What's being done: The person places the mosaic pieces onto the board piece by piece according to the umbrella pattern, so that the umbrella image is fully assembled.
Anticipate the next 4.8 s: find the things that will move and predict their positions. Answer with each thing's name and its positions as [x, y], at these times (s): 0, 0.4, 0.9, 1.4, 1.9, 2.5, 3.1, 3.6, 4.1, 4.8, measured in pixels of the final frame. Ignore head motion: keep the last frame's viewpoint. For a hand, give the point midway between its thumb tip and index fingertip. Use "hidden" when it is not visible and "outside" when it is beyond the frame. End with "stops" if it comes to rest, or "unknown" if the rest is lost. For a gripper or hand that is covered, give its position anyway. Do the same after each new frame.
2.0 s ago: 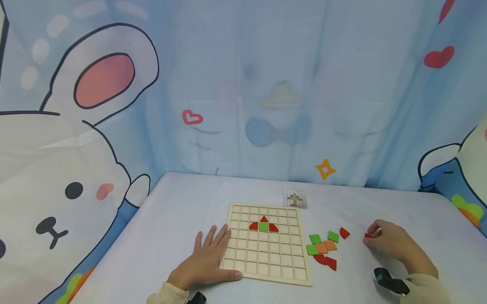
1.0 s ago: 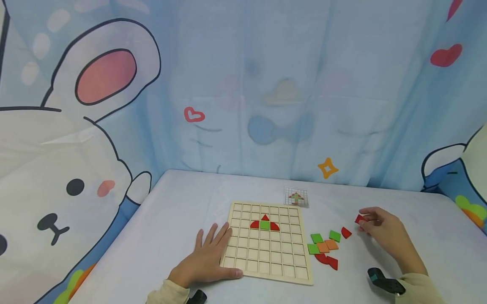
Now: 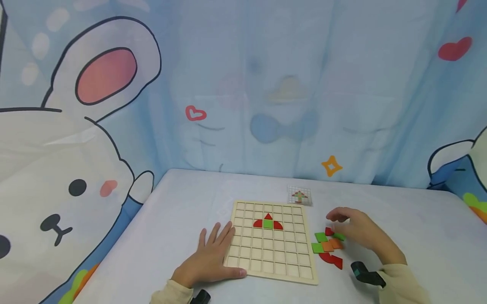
red quarter-circle tile: [329, 231] [328, 231] [328, 230] [327, 222] [317, 215] [281, 216] [253, 222] [247, 230] stops
right hand: [339, 220] [338, 228] [336, 228] [335, 220] [325, 211] [294, 212] [268, 218] [261, 225] stops

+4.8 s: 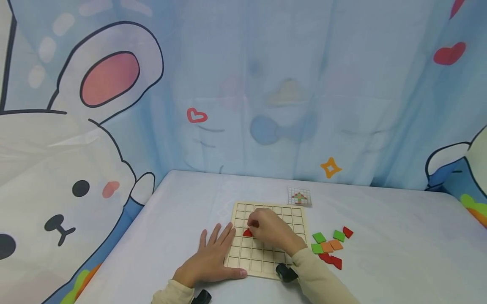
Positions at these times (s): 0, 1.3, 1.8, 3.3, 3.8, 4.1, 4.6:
green square tile: [339, 236] [339, 236] [339, 235] [334, 225] [321, 221] [308, 221] [284, 225]
right hand: [263, 226] [341, 216] [348, 234] [344, 225] [331, 220] [319, 221] [296, 225]

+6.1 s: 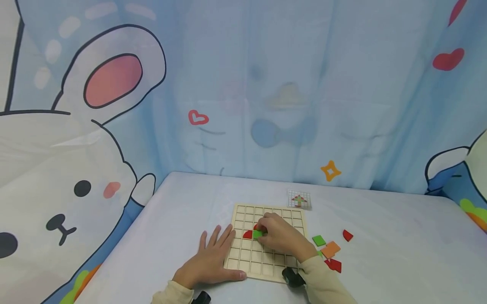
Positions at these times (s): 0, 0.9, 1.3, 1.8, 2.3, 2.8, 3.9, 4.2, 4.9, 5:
right hand: [272, 233] [271, 234] [276, 231] [293, 224] [321, 220] [342, 239] [343, 243] [343, 243] [346, 236] [346, 234]

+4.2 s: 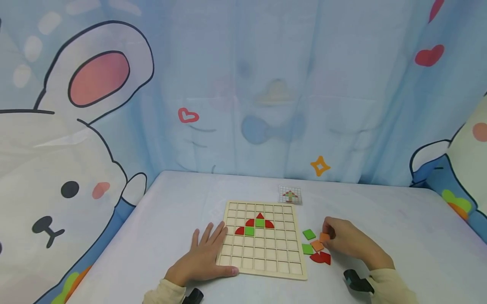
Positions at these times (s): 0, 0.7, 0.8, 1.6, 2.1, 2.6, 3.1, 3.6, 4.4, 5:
orange square tile: [324, 238] [325, 234] [325, 233] [316, 225] [307, 224] [293, 224] [275, 220] [262, 221] [259, 230] [259, 231]
right hand: [332, 236] [335, 229] [335, 228] [328, 220] [320, 219] [305, 219] [288, 215] [276, 216] [273, 225] [273, 226]

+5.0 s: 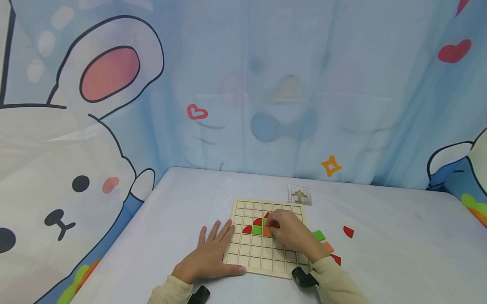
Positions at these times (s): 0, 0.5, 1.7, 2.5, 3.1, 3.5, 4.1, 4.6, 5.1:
green square tile: [319, 236] [319, 236] [319, 236] [319, 236] [319, 236] [317, 235] [320, 236] [320, 235] [311, 226]
right hand: [281, 226] [281, 227] [321, 213] [353, 224] [343, 219] [326, 230] [330, 234] [330, 228] [324, 221]

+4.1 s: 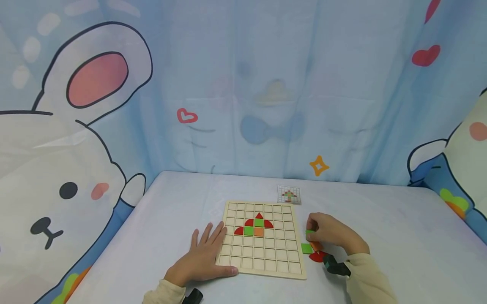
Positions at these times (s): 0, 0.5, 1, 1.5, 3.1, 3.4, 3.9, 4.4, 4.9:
green square tile: [310, 234] [310, 233] [301, 224] [289, 224] [269, 232] stops
right hand: [319, 231] [319, 226] [313, 219] [302, 218] [284, 227] [283, 228] [284, 228] [285, 225] [304, 213]

